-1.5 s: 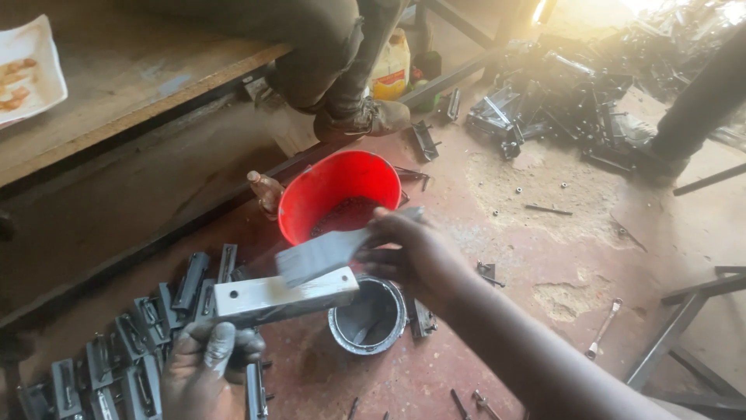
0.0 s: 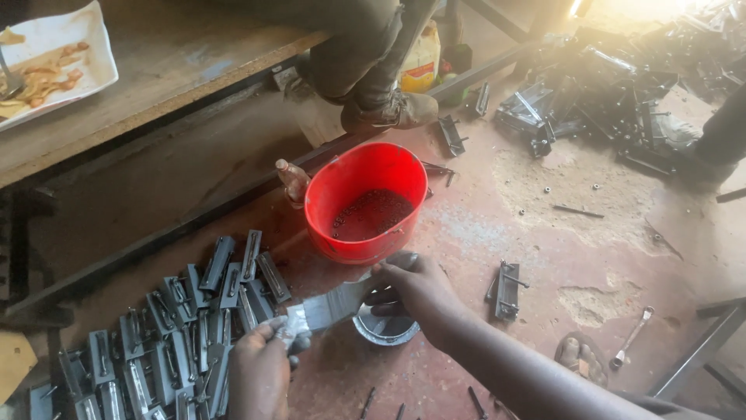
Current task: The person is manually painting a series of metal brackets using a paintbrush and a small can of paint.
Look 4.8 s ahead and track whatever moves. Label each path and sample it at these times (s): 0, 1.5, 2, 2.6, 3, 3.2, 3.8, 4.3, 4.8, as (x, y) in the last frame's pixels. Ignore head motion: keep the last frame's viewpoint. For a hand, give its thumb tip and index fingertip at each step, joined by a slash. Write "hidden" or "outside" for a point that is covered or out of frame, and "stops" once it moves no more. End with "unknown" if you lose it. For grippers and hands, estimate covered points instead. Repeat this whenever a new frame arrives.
paintbrush: (347, 299) (403, 237) (348, 266) (347, 277) (393, 276) (365, 279) (433, 263) (463, 388) outside
grey metal angle bracket: (297, 321) (311, 293) (339, 298) (307, 299) (323, 306) (370, 327) (298, 307) (311, 321) (296, 325)
square metal U-bolt: (380, 412) (380, 412) (380, 412) (380, 412) (380, 412) (380, 412) (380, 412) (380, 412) (353, 407)
left hand: (286, 334)/(293, 320) (260, 335)/(258, 320) (290, 324)/(292, 308) (273, 327)/(275, 306) (286, 317)/(295, 315) (331, 328)/(340, 325) (245, 318)/(250, 324) (268, 324)/(279, 315) (244, 325)/(255, 323)
right hand: (377, 265)/(368, 274) (421, 216)/(420, 225) (378, 242)/(373, 250) (374, 250)/(370, 252) (400, 244)/(399, 246) (373, 247)/(378, 255) (437, 232)/(442, 247) (406, 413)/(415, 406) outside/(371, 410)

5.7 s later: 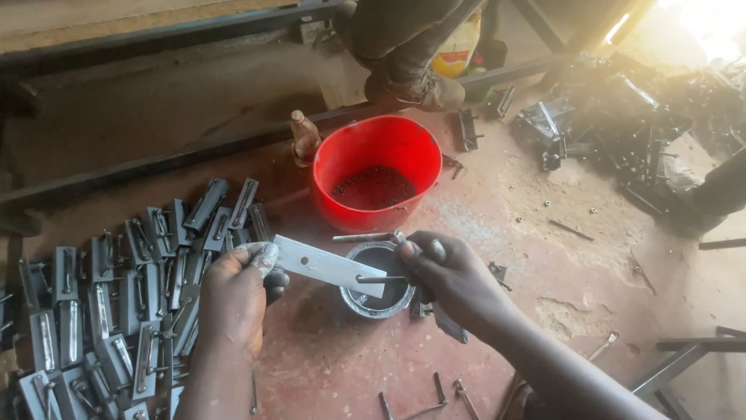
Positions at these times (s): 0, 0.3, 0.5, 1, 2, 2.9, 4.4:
paintbrush: (448, 313) (425, 262) (421, 261) (389, 286) (418, 265) (458, 334) (365, 274)
grey metal angle bracket: (329, 266) (332, 269) (328, 270) (338, 271) (390, 338) (394, 270) (331, 339)
square metal U-bolt: (382, 254) (373, 263) (360, 264) (348, 282) hidden (407, 264) (333, 327)
left hand: (272, 255)/(277, 247) (277, 253)/(284, 249) (277, 254)/(286, 250) (305, 256)/(316, 259) (382, 332)/(397, 337) (361, 289)/(358, 312) (334, 315)/(316, 333)
right hand: (401, 247)/(397, 269) (391, 250)/(388, 269) (385, 252)/(384, 271) (363, 287)/(367, 278) (417, 275)/(391, 271) (405, 292)/(409, 287) (383, 270)/(368, 268)

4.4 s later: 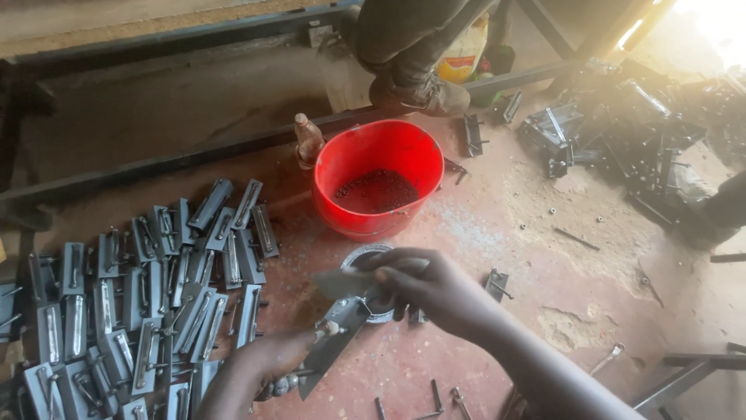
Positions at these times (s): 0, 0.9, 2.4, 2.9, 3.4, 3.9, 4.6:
paintbrush: (364, 279) (389, 297) (407, 236) (409, 242) (401, 236) (431, 273) (420, 297)
grey metal angle bracket: (330, 342) (333, 339) hidden hidden hidden (381, 304) (344, 280)
square metal U-bolt: (330, 330) (343, 331) hidden hidden hidden (388, 286) (361, 279)
left hand: (333, 318)/(316, 335) (338, 329)/(327, 365) unknown
right hand: (381, 275)/(367, 272) (413, 258)/(416, 283) (445, 210)/(444, 233) (439, 210)/(440, 229) (428, 207)/(418, 219) (431, 244)/(438, 258) (442, 288)/(430, 284)

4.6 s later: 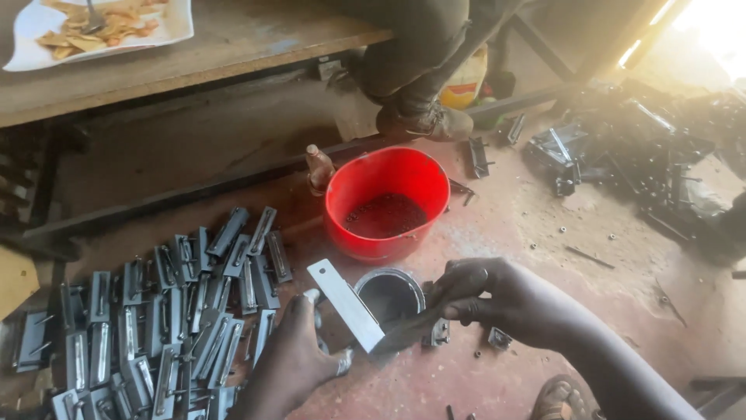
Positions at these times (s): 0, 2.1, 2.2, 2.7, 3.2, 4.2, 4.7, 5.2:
paintbrush: (417, 324) (496, 330) (483, 330) (456, 328) (444, 332) (434, 332) (436, 330) (450, 320)
grey metal angle bracket: (347, 307) (375, 309) (379, 305) (381, 314) (373, 313) (381, 319) stops
square metal U-bolt: (449, 413) (461, 306) (448, 303) (420, 302) (409, 305) (405, 315) (407, 315) (422, 321)
left hand: (356, 356)/(324, 295) (369, 363)/(345, 318) (380, 361)/(350, 310) (385, 365)/(353, 317) (380, 363)/(348, 320) (379, 369)/(350, 308) (373, 370)/(345, 311) (371, 373)/(345, 309)
right hand: (438, 316)/(427, 311) (456, 306)/(457, 303) (445, 298)/(445, 291) (413, 291)/(419, 291) (400, 294)/(404, 294) (397, 306)/(374, 279) (393, 298)/(377, 266) (400, 275)/(384, 267)

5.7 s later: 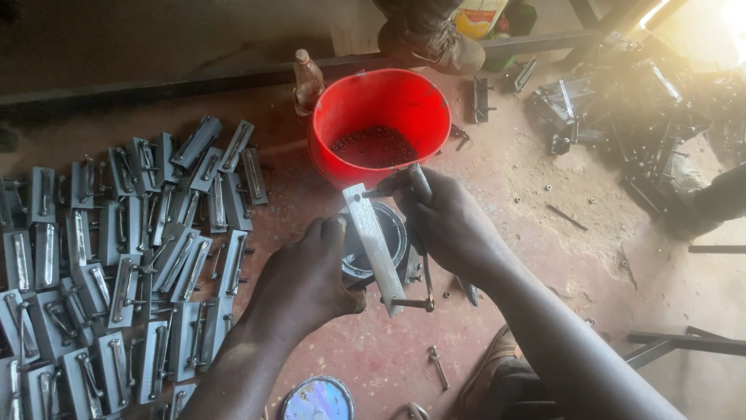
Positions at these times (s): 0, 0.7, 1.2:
grey metal angle bracket: (374, 250) (393, 268) (364, 223)
square metal U-bolt: (420, 250) (428, 266) (389, 214)
left hand: (347, 289)/(338, 238) (372, 312)/(358, 258) (364, 276)/(332, 218)
right hand: (394, 191)/(376, 190) (393, 190)/(383, 217) (403, 195)/(383, 193)

